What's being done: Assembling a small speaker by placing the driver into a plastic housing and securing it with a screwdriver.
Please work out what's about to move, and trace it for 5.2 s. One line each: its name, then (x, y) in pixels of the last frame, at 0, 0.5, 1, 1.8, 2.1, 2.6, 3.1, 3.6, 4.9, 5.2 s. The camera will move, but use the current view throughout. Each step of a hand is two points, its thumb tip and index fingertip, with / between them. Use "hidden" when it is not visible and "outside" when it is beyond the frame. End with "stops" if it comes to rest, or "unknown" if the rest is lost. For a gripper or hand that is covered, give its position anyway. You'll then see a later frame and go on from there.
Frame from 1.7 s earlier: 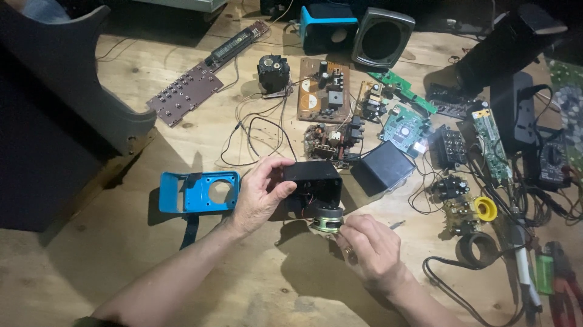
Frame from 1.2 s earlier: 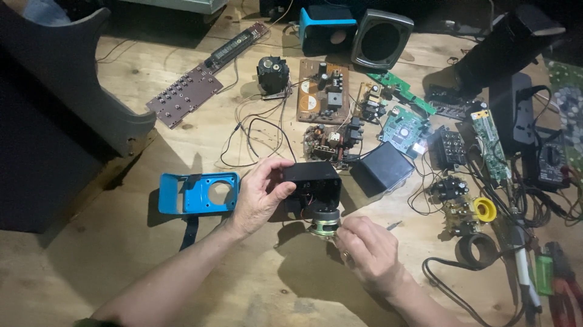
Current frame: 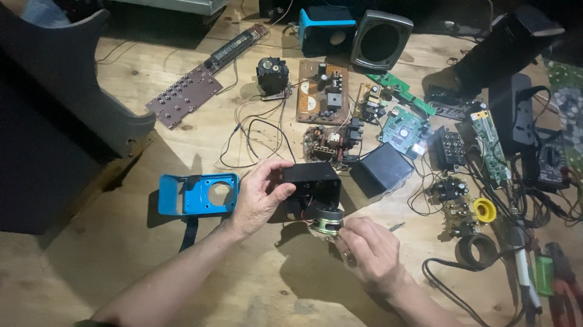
small round speaker driver: (326, 222) (325, 223) (319, 230) (316, 226) (307, 224) (307, 224) (308, 224) (309, 223) (334, 226) (334, 226)
clear-handled screwdriver: (374, 241) (373, 240) (368, 242) (364, 241) (356, 238) (356, 238) (358, 238) (358, 238) (395, 246) (393, 238)
right hand: (341, 230)/(344, 234) (339, 233)/(343, 232) (330, 239)/(337, 240) (331, 236)/(335, 234) (324, 229)/(325, 233) (324, 228)/(324, 233) (322, 230)/(325, 231) (321, 233)/(326, 231) (381, 242)/(380, 237) (417, 272)/(389, 239)

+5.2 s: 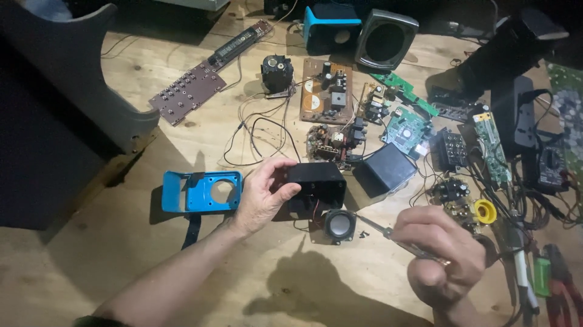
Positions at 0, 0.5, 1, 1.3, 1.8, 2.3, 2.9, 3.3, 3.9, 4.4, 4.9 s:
small round speaker driver: (339, 225) (339, 225) (339, 225) (331, 226) (319, 236) (312, 241) stops
clear-handled screwdriver: (399, 238) (361, 215) (376, 220) (367, 233) (378, 243) (387, 230) (358, 211) (355, 213) (358, 207) stops
right hand: (423, 273)/(394, 239) (356, 228)/(358, 216) (344, 219)/(352, 198) (332, 234)/(345, 228) (331, 261)/(334, 255) (393, 228)/(375, 228) (347, 220)/(349, 213) (342, 221)/(350, 216) (345, 216)/(354, 210) (348, 219)/(356, 212) (352, 214)/(363, 209)

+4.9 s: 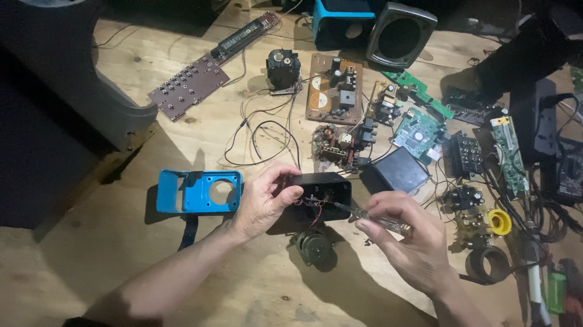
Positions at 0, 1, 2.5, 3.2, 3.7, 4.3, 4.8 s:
clear-handled screwdriver: (367, 216) (366, 219) (361, 211) (345, 237) (343, 231) (346, 229) (349, 229)
right hand: (360, 224)/(372, 219) (354, 227)/(361, 222) (346, 219)/(350, 208) (323, 243)/(334, 230) (334, 247)/(338, 232) (342, 249)/(343, 233) (345, 246)/(348, 235)

